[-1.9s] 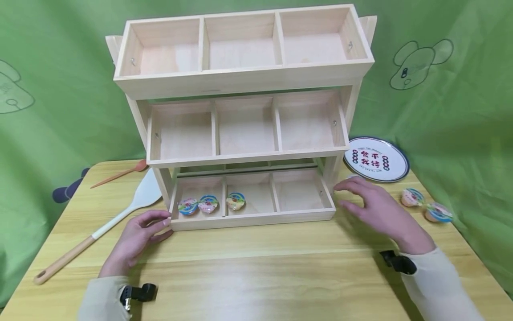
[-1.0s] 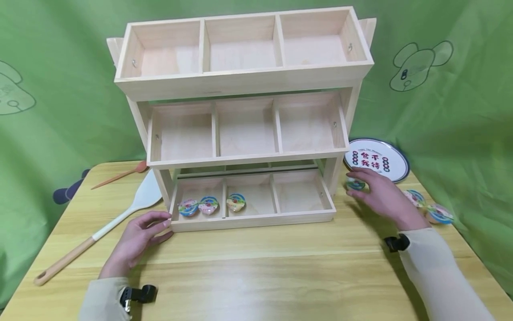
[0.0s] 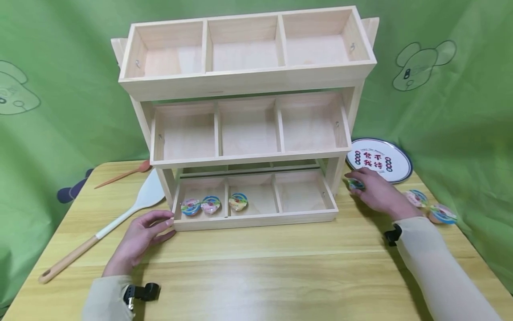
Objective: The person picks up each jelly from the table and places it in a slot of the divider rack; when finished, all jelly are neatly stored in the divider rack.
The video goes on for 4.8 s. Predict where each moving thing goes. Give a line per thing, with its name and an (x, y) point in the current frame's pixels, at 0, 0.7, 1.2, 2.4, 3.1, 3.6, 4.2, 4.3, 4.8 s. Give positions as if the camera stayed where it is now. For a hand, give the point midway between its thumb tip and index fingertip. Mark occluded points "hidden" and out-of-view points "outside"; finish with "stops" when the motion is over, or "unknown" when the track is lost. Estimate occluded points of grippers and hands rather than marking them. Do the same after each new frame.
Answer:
jelly cup with blue-green lid: (357, 185) (360, 189) (363, 193) (361, 200) (337, 200) (324, 200) (305, 202) (302, 202) (284, 202)
right hand: (359, 182) (362, 187) (365, 191) (362, 199) (339, 200) (327, 200) (308, 202) (304, 202) (288, 203)

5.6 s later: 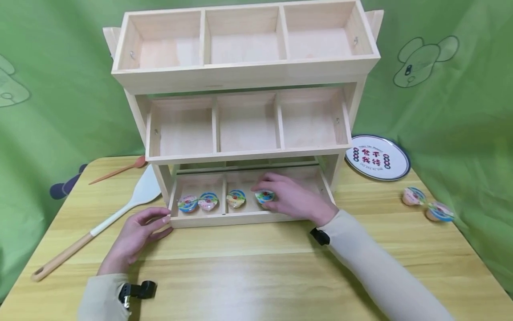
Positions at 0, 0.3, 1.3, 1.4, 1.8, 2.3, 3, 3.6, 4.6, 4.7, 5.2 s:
right hand: (269, 198) (267, 198) (264, 202) (264, 202) (273, 199) (293, 201) (324, 200) (357, 195) (410, 187) stops

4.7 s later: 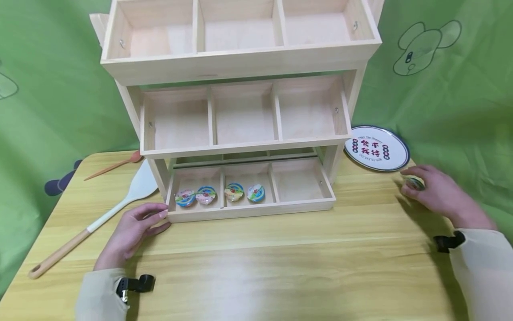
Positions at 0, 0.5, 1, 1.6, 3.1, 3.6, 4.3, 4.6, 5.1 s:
pink jelly cup with rainbow lid: (414, 184) (415, 185) (415, 183) (403, 187) (358, 190) (331, 187) (302, 183) (291, 181) (284, 179)
right hand: (410, 179) (412, 181) (413, 179) (404, 185) (359, 189) (333, 187) (307, 183) (298, 182) (293, 180)

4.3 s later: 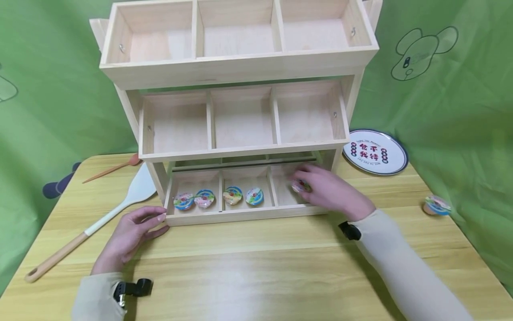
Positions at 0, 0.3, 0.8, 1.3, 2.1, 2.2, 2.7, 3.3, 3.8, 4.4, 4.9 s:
pink jelly cup with rainbow lid: (301, 186) (290, 184) (283, 183) stops
right hand: (306, 186) (296, 185) (291, 184) (288, 183) (316, 185) (320, 186) (342, 191) (382, 193) (418, 193) (434, 197) (432, 199)

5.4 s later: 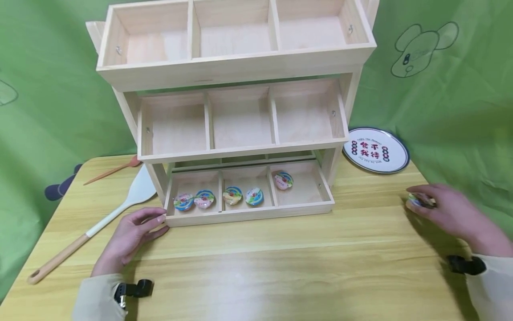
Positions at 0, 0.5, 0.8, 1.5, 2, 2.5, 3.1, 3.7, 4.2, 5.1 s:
orange jelly cup with rainbow lid: (421, 202) (405, 200) (394, 200) (368, 201) (355, 198) (340, 194) (320, 190) (309, 190) stops
right hand: (417, 196) (402, 196) (392, 196) (368, 198) (355, 195) (343, 193) (323, 191) (313, 191) stops

